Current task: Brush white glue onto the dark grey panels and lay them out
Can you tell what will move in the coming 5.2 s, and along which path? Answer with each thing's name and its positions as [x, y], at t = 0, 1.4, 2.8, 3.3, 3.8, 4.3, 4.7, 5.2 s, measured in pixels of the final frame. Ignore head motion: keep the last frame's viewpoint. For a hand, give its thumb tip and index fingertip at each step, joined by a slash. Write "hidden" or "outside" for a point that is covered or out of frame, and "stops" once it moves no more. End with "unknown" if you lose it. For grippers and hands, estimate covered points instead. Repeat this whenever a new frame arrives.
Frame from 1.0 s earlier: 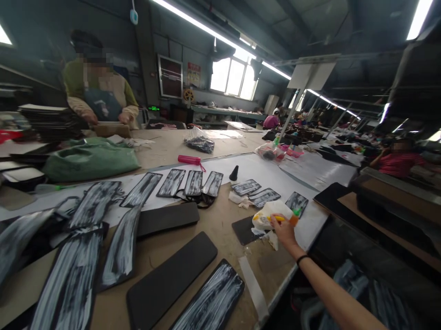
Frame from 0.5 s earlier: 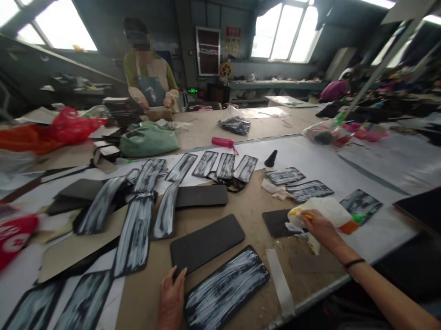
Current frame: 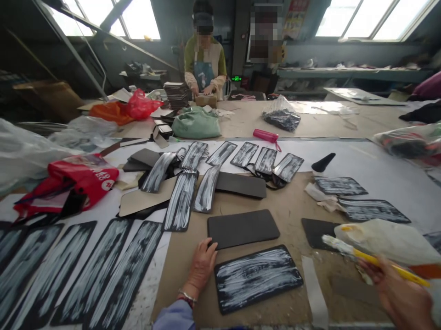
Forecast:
yellow-handled glue brush: [369, 258] [277, 221] [223, 252] [239, 228] [249, 220] [278, 223] [252, 235] [241, 242]
left hand: [213, 251]/[217, 244] [209, 249]/[215, 241] [204, 248]/[210, 237] [207, 250]/[213, 242] [211, 249]/[214, 243] [214, 250]/[214, 243] [208, 244]/[209, 236] [210, 239]/[210, 239]
right hand: [373, 252]/[372, 260] [275, 216]/[278, 219] [225, 255]/[220, 251] [237, 224]/[238, 227] [250, 215]/[251, 218] [277, 224]/[275, 223] [248, 241]/[242, 235] [241, 247]/[234, 242]

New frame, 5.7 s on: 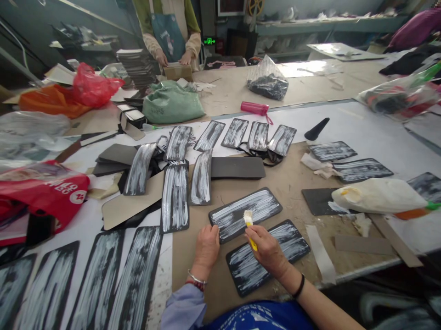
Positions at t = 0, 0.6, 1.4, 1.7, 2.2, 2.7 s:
yellow-handled glue brush: [250, 230] [251, 229] [251, 229] [251, 229] [251, 229] [248, 239]
left hand: [216, 231]/[217, 236] [208, 221]/[210, 212] [208, 219]/[209, 213] [206, 221]/[211, 212] [215, 215]/[212, 214] [219, 226]/[216, 227]

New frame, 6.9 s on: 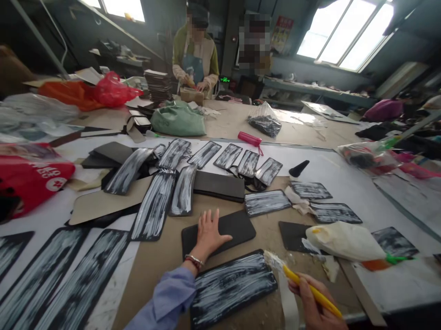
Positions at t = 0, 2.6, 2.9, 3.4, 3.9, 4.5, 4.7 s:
yellow-handled glue brush: [302, 284] [342, 242] [357, 251] [334, 244] [320, 253] [205, 228] [228, 225]
right hand: [299, 282]/[297, 277] [336, 240]/[334, 240] [365, 248]/[355, 247] [333, 242]/[335, 244] [325, 248]/[325, 253] [207, 222]/[208, 225] [230, 219]/[232, 222]

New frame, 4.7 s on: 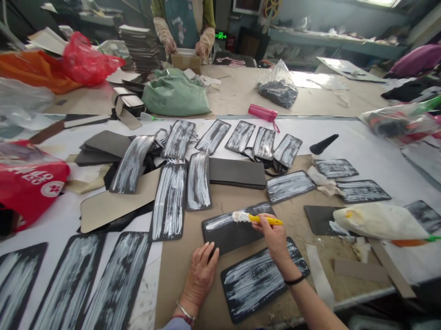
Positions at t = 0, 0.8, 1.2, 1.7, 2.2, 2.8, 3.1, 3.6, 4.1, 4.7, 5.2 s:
yellow-handled glue brush: [257, 219] [282, 249] [228, 276] [276, 240] [273, 237] [289, 223] [282, 229] [255, 253] [246, 264] [239, 267] [288, 216]
left hand: [211, 259]/[220, 250] [210, 256]/[218, 247] [202, 248]/[209, 241] [204, 252]/[214, 245] [211, 258]/[217, 252] [212, 260]/[216, 252] [211, 255]/[212, 248] [204, 245]/[206, 238] [212, 242]/[208, 242] [211, 244]/[208, 248] [205, 248]/[208, 254]
right hand: [260, 215]/[260, 215] [280, 252]/[275, 244] [228, 279]/[221, 272] [279, 239]/[277, 237] [275, 237]/[272, 234] [293, 220]/[290, 221] [280, 233]/[274, 229] [256, 259]/[247, 252] [245, 269]/[236, 263] [245, 271]/[238, 267] [291, 217]/[284, 214]

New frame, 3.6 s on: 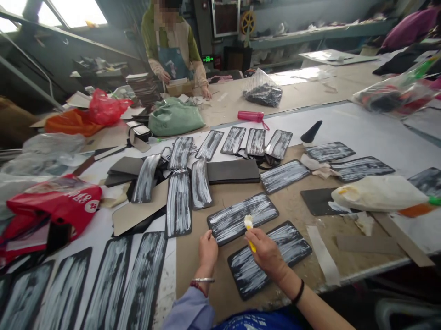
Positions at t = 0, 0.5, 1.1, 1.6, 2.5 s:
yellow-handled glue brush: [250, 233] [241, 240] [234, 242] [276, 199] [273, 225]
dark grey rounded panel: [243, 217] [243, 218] [241, 218] [241, 221] [253, 218]
left hand: [211, 237]/[213, 231] [215, 231]/[213, 233] [214, 233]/[213, 237] [211, 238]/[214, 243] [226, 246]/[230, 244]
right hand: [251, 237]/[244, 233] [240, 244]/[232, 240] [239, 244]/[234, 243] [277, 198]/[273, 197] [273, 229]/[267, 226]

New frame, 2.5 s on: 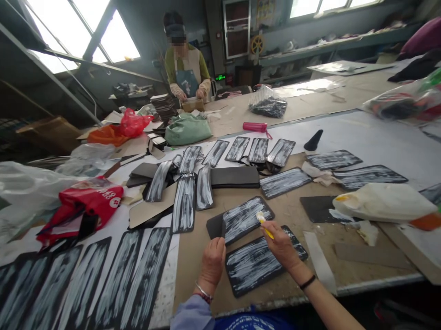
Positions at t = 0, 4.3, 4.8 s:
yellow-handled glue brush: [265, 225] [346, 202] [402, 209]
right hand: [264, 230]/[259, 226] [348, 203]/[345, 204] [398, 202]/[396, 209]

